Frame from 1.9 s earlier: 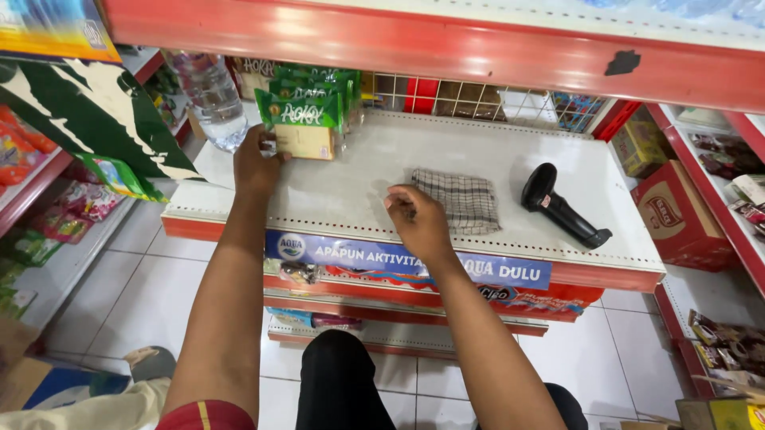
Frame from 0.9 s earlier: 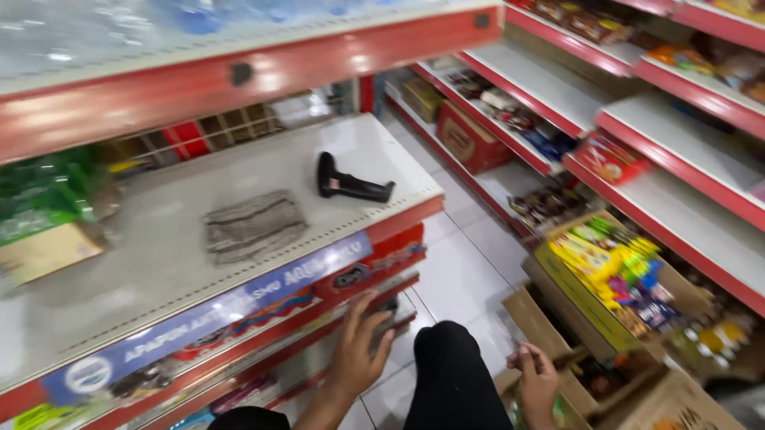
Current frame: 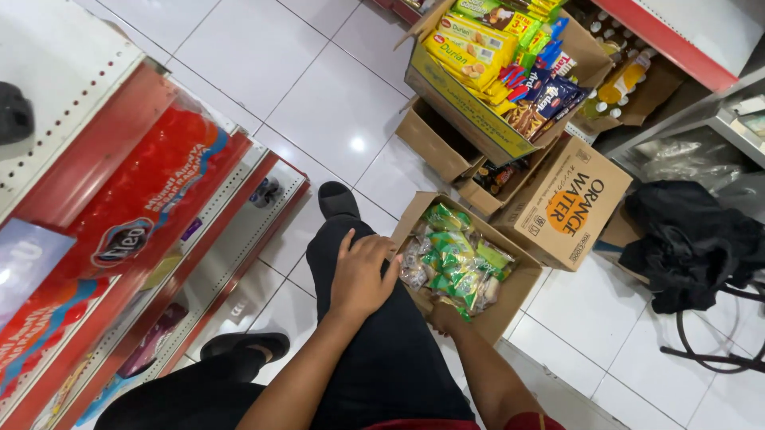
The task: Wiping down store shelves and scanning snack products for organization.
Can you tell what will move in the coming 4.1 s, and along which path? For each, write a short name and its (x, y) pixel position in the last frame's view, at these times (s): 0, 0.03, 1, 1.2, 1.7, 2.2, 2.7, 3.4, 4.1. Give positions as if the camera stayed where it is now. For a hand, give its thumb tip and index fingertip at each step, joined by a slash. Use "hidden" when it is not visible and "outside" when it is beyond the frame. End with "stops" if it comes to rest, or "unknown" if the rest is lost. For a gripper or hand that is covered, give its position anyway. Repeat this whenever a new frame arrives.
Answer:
green Aoka bread pack: hidden hidden hidden hidden hidden hidden (432, 279) outside (63, 418)
left hand: (398, 258)/(393, 247) (401, 261)/(396, 251) (391, 248)/(385, 241) (391, 248)/(385, 240) (429, 243)/(426, 229) (418, 259)/(413, 247) (385, 239)/(386, 231) outside/(75, 367) outside/(35, 397)
right hand: (425, 315)/(429, 306) (427, 316)/(431, 305) (457, 288)/(474, 289) (454, 299)/(466, 296) (447, 324)/(455, 306) (449, 324)/(444, 302) (437, 286)/(435, 283) outside outside

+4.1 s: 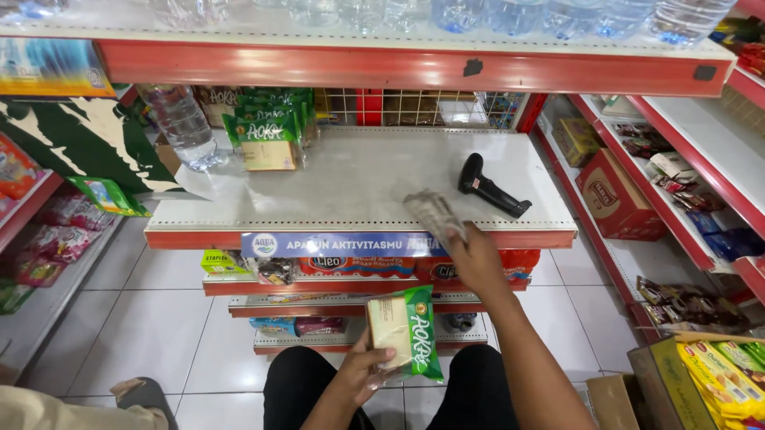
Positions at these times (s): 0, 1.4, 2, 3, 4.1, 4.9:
checkered cloth: (435, 216) (478, 332) (413, 382) (411, 214) stops
black barcode scanner: (490, 189) (490, 189) (490, 189) (501, 201) (528, 219) (507, 200)
green Aoka bread pack: (403, 336) (453, 352) (402, 330) (403, 315) (427, 275) (398, 224)
left hand: (391, 349)/(393, 315) (451, 341)/(455, 334) (376, 297)/(420, 312) (387, 289)/(389, 279) (410, 253)/(403, 228) (386, 216)/(362, 196)
right hand: (451, 233)/(454, 231) (478, 352)/(486, 327) (433, 381)/(418, 355) (506, 230)/(516, 204) (526, 248)/(537, 209) (432, 249)/(434, 213)

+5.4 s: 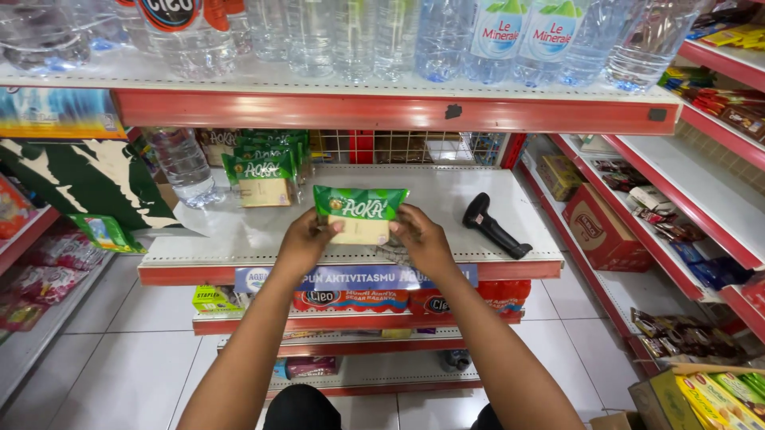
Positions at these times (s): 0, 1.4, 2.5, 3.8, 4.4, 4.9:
checkered cloth: (392, 248) (378, 230) (377, 236) stops
green Aoka bread pack: (360, 215) (255, 185) stops
left hand: (340, 225)/(336, 218) (241, 218)/(214, 204) (511, 363)/(517, 330) outside outside outside
right hand: (392, 227)/(394, 210) (379, 250)/(389, 227) (531, 342)/(534, 321) outside outside outside

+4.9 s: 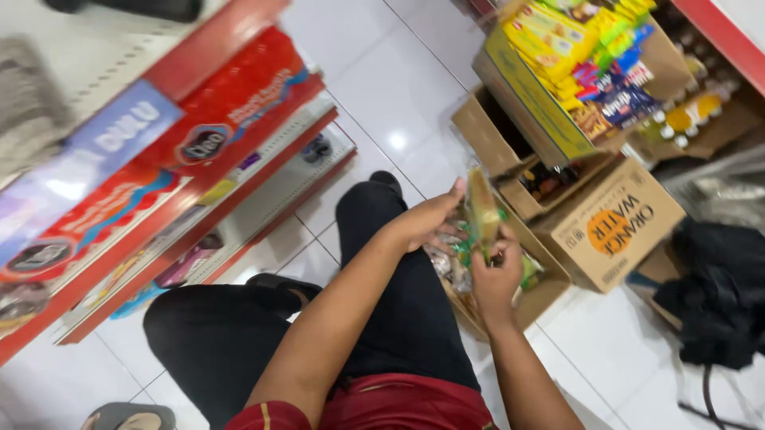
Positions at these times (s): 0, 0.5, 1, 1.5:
checkered cloth: (24, 107) (24, 107) (43, 83) (202, 187)
green Aoka bread pack: (482, 213) (239, 244) (189, 271) (215, 254)
left hand: (457, 187)/(461, 205) (224, 253)/(238, 232) (138, 271)/(184, 248) (161, 236)/(189, 219)
right hand: (478, 248)/(490, 254) (138, 199)/(113, 183) (9, 142)/outside (174, 264)/(104, 238)

